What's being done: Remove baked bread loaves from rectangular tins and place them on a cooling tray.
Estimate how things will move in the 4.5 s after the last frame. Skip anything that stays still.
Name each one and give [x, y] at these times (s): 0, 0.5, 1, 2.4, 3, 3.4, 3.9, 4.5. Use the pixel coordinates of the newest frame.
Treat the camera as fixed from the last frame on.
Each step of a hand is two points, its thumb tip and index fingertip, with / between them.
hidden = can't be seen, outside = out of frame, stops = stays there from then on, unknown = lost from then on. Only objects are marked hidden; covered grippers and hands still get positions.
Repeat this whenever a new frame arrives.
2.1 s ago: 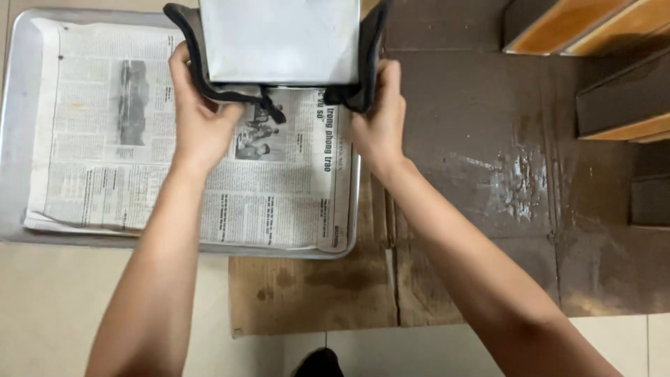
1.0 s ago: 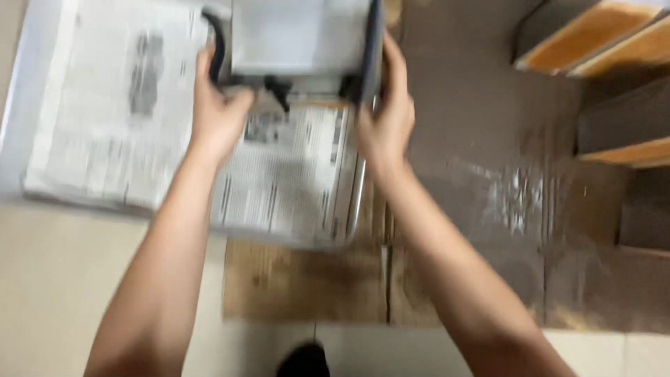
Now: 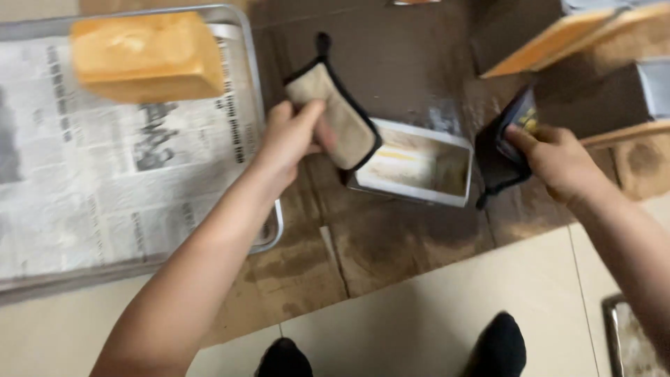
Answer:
beige pot holder with black trim: [335, 113] [319, 150] [322, 146] [647, 77] [407, 155] [423, 128] [366, 145] [330, 166]
dark blue pot holder with yellow print: [506, 147] [418, 115] [416, 164] outside [600, 117] [522, 133] [462, 143] [436, 183]
rectangular metal loaf tin: [410, 164] [410, 164] [451, 169] outside outside stops
rectangular metal loaf tin: [602, 103] [602, 103] [602, 103] [621, 119] [516, 138] [480, 129] [424, 153] [390, 181]
golden bread loaf: [623, 134] [623, 134] [623, 134] [607, 134] [516, 169] [478, 166] [425, 188] [389, 217]
left hand: [320, 105]/[325, 116] [314, 140]/[312, 146] [320, 140]/[317, 142] [627, 99]/[653, 92] [410, 143]/[401, 142] [440, 108]/[415, 111] [379, 138]/[349, 142] [342, 152]/[309, 134]
right hand: [507, 138]/[502, 148] [447, 143]/[448, 93] [445, 189]/[444, 159] [669, 240]/outside [597, 128]/[606, 119] [531, 121]/[535, 133] [456, 144]/[462, 163] [426, 166]/[429, 172]

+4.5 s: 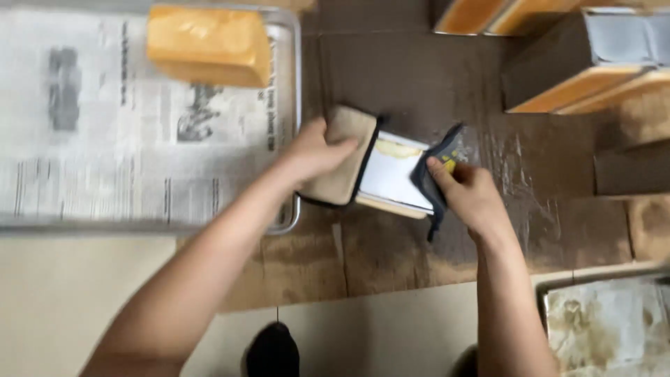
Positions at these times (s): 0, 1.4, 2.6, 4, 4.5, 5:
beige pot holder with black trim: [341, 155] [357, 120] [604, 223] [509, 186] [465, 196] [357, 213]
dark blue pot holder with yellow print: [438, 178] [483, 181] outside [595, 198] [535, 211] [478, 225]
rectangular metal loaf tin: [396, 173] [414, 169] outside outside stops
rectangular metal loaf tin: [633, 170] [633, 170] [633, 170] [533, 189] [492, 205] [410, 212]
golden bread loaf: [392, 206] [215, 126] stops
golden bread loaf: outside outside outside hidden [502, 231] [420, 252]
left hand: [354, 142]/[325, 125] [345, 97]/[343, 114] [616, 216]/[617, 187] [531, 166]/[508, 155] [483, 175]/[458, 182] [368, 174]/[352, 202]
right hand: [429, 160]/[432, 169] [484, 164]/[470, 167] outside [605, 184]/[589, 196] [546, 197]/[538, 209] [485, 211]/[469, 217]

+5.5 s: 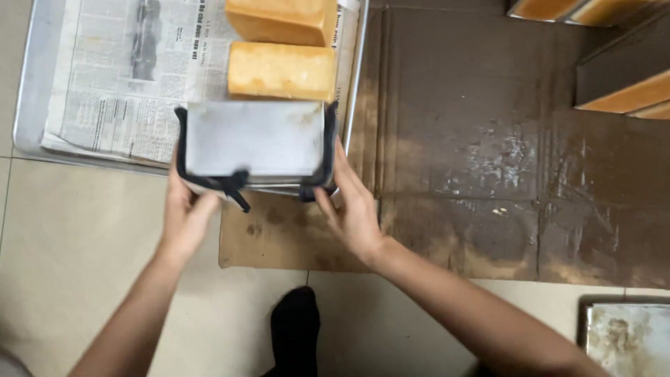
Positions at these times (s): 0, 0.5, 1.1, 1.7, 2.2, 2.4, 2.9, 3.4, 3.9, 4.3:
beige pot holder with black trim: [194, 168] [177, 172] [468, 140] [593, 197] outside outside outside [478, 90] [510, 167] [488, 182]
dark blue pot holder with yellow print: [326, 155] [344, 167] [604, 219] [641, 302] outside outside outside outside [603, 155] [585, 186]
rectangular metal loaf tin: [256, 143] [258, 147] [495, 209] [646, 276] outside outside hidden hidden hidden hidden
rectangular metal loaf tin: [623, 71] [623, 71] [623, 71] [623, 71] [623, 71] [623, 71] [666, 82] [602, 82] [579, 165] [552, 186]
golden bread loaf: [628, 96] [628, 96] [628, 96] [628, 96] [628, 96] [628, 96] [659, 100] [598, 116] [569, 192] [540, 216]
left hand: [214, 189]/[192, 142] [215, 188]/[177, 133] [469, 117]/[461, 132] [620, 185]/[611, 177] outside outside outside [480, 83]/[469, 94] [519, 134]/[491, 144] [508, 161]/[476, 164]
right hand: [314, 192]/[326, 142] [331, 204]/[353, 154] [602, 218]/[595, 222] [655, 337]/[655, 316] outside outside outside outside [632, 138]/[618, 137] [603, 168]/[591, 172]

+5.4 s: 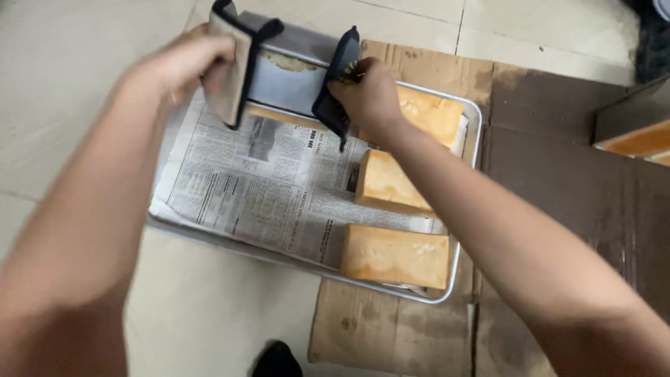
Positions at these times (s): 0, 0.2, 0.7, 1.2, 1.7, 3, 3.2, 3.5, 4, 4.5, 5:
beige pot holder with black trim: [232, 68] [265, 78] [259, 65] [525, 158] [580, 191] outside [660, 250] [591, 209] [630, 179] [561, 218] [395, 100]
dark blue pot holder with yellow print: [338, 86] [354, 92] [377, 84] outside outside outside outside outside outside [665, 257] [569, 141]
rectangular metal loaf tin: [288, 75] [294, 52] [302, 35] [554, 276] outside stops
rectangular metal loaf tin: [633, 120] [633, 120] [633, 120] [633, 120] [633, 120] outside outside outside outside [639, 250] [522, 135]
golden bread loaf: [285, 117] [300, 114] [333, 106] stops
golden bread loaf: [636, 140] [636, 140] [636, 140] [636, 140] [636, 140] outside outside outside outside [600, 269] [461, 181]
left hand: [235, 59]/[231, 62] [264, 87]/[259, 51] [267, 85]/[267, 40] [509, 142]/[494, 167] [577, 180]/[566, 196] outside/[659, 273] [661, 245]/[647, 253] [590, 200]/[582, 207] [655, 164]/[620, 170] [586, 205]/[549, 201] [414, 60]/[398, 90]
right hand: [333, 89]/[348, 83] [347, 101]/[365, 83] [370, 98]/[388, 75] outside outside outside outside outside outside outside/[657, 251] [587, 142]/[570, 135]

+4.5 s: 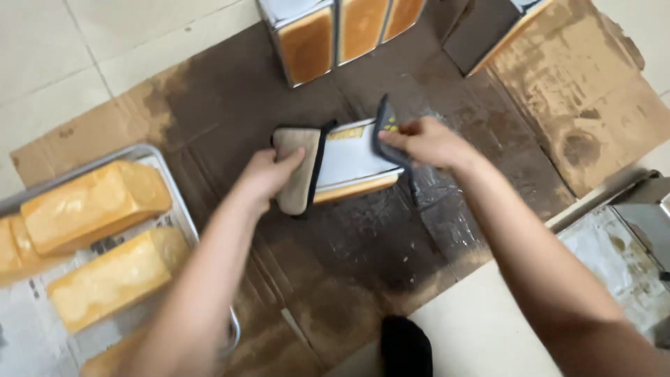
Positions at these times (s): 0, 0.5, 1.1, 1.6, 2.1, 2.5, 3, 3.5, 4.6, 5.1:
beige pot holder with black trim: [299, 168] outside outside outside [225, 185] [282, 133] [309, 101] [354, 136] [434, 194] [350, 178]
dark blue pot holder with yellow print: [392, 141] [14, 208] [20, 312] outside [409, 159] [417, 173] [500, 235] [634, 236] [634, 176] [540, 88]
rectangular metal loaf tin: [354, 159] outside outside outside [320, 198] [361, 179] [530, 217] outside outside hidden
rectangular metal loaf tin: [490, 34] [490, 34] [490, 34] [490, 34] [490, 34] [490, 34] [490, 34] [490, 34] [490, 34] [445, 50]
golden bread loaf: [356, 188] outside [7, 296] [21, 289] stops
golden bread loaf: [508, 38] [508, 38] [508, 38] [508, 38] [508, 38] [508, 38] [508, 38] [508, 38] [508, 38] [460, 68]
left hand: [299, 146]/[288, 156] outside outside outside [216, 168]/[230, 176] [279, 138]/[281, 141] [285, 100]/[287, 106] [340, 137]/[346, 137] [417, 195]/[414, 202] [338, 178]/[340, 187]
right hand: [379, 133]/[393, 136] outside/[42, 186] [36, 351]/[19, 325] outside [397, 132]/[389, 146] [418, 177]/[415, 157] [526, 270]/[523, 239] [652, 259]/[658, 241] [649, 198]/[657, 183] unknown

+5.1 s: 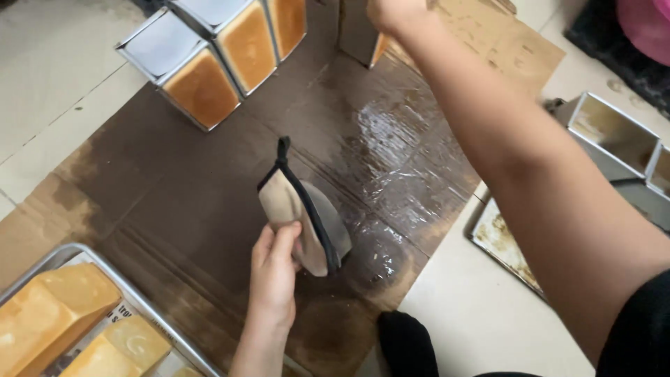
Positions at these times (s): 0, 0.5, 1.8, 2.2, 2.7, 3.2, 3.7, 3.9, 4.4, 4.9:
beige pot holder with black trim: [304, 220] [294, 232] [262, 224] [177, 271] outside outside outside outside [157, 315] [229, 196]
dark blue pot holder with yellow print: [452, 75] [371, 30] [352, 182] [331, 210] outside outside outside outside [364, 254] [316, 248]
rectangular metal loaf tin: [356, 57] [337, 74] [319, 196] [280, 217] outside outside outside outside [269, 312] [291, 245]
golden bread loaf: [376, 71] [358, 94] [336, 222] [319, 239] outside outside outside outside outside outside
left hand: [292, 224]/[297, 233] [283, 233]/[292, 235] [270, 223]/[259, 225] [165, 251]/[174, 281] outside outside outside outside [138, 304]/[161, 296] [215, 195]/[221, 194]

